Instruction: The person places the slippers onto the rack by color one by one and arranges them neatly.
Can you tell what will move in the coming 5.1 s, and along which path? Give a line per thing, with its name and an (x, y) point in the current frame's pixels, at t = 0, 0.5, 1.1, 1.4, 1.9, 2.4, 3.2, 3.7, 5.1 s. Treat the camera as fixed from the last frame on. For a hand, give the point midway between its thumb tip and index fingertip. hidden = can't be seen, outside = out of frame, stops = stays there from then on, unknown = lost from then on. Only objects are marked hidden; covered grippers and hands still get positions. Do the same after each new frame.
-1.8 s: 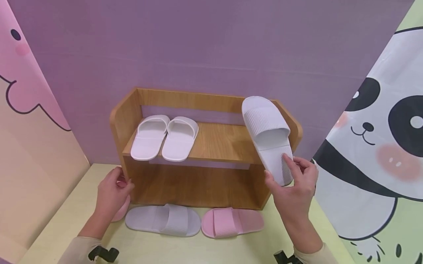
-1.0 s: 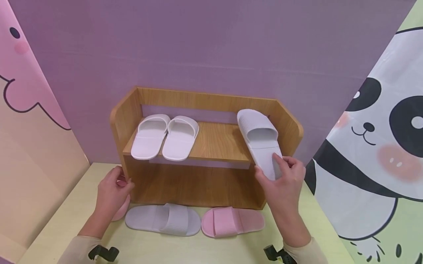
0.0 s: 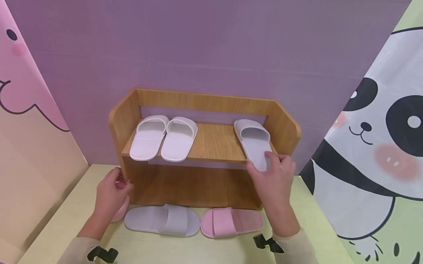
left hand: (141, 176) (140, 177) (140, 176) (140, 176) (140, 176) (140, 176) (140, 177) (140, 177) (159, 214)
right hand: (263, 157) (263, 156) (262, 156) (261, 156) (277, 157) (296, 166) (279, 180) (277, 183) (276, 183)

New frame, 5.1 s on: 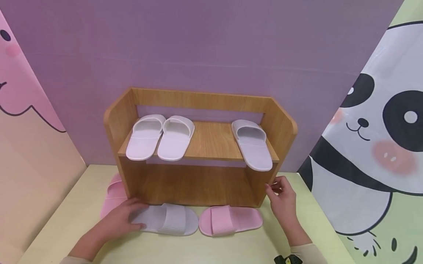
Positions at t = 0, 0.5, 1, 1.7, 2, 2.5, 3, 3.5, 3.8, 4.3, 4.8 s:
light grey slipper: (161, 219) (162, 220) (163, 222) (166, 218) (166, 216) (179, 209) (191, 195) (194, 187) (193, 179) (199, 158) (201, 141)
left hand: (158, 213) (156, 218) (154, 221) (159, 220) (160, 217) (171, 212) (180, 202) (181, 195) (181, 189) (190, 171) (198, 154)

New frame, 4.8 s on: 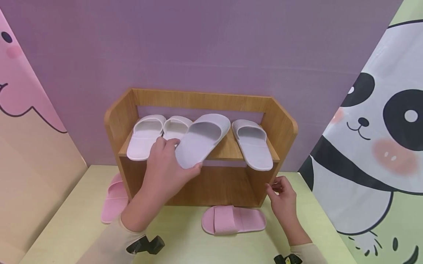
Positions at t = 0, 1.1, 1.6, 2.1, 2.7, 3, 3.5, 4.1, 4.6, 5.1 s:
light grey slipper: (202, 142) (212, 137) (213, 139) (215, 141) (221, 144) stops
left hand: (199, 154) (215, 146) (217, 150) (223, 155) (232, 159) (233, 159) (232, 160) (220, 166) (196, 190) (165, 193)

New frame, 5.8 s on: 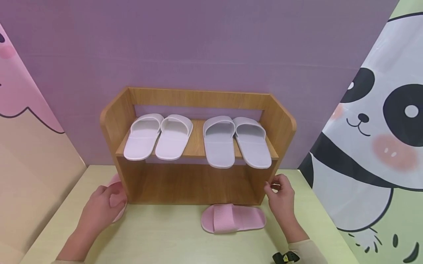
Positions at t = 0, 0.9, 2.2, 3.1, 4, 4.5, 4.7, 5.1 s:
pink slipper: (114, 198) (115, 197) (112, 191) (108, 186) (98, 174) (92, 165) (91, 163) (88, 156)
left hand: (134, 194) (134, 201) (127, 194) (121, 191) (112, 183) (106, 177) (105, 175) (102, 169)

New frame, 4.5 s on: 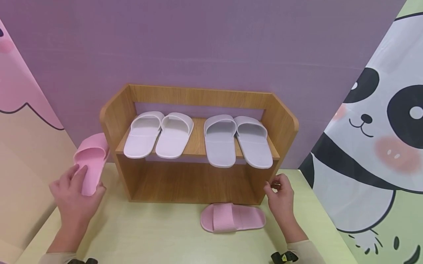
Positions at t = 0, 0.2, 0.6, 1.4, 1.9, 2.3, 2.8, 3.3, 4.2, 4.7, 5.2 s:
pink slipper: (91, 163) (90, 161) (87, 154) (77, 146) (69, 143) (76, 142) (74, 143) (89, 146) (146, 156) (169, 168) (174, 176)
left hand: (106, 175) (104, 173) (101, 167) (93, 163) (88, 165) (94, 166) (93, 168) (104, 170) (150, 179) (169, 189) (172, 195)

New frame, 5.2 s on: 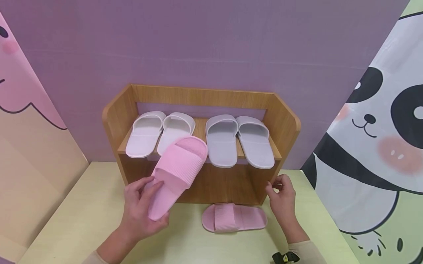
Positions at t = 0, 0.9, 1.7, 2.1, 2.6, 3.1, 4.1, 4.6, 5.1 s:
pink slipper: (176, 176) (176, 189) (176, 194) (180, 193) (180, 186) (181, 184) stops
left hand: (174, 195) (173, 208) (173, 209) (178, 206) (180, 198) (185, 192) (189, 184) (190, 185) (192, 191)

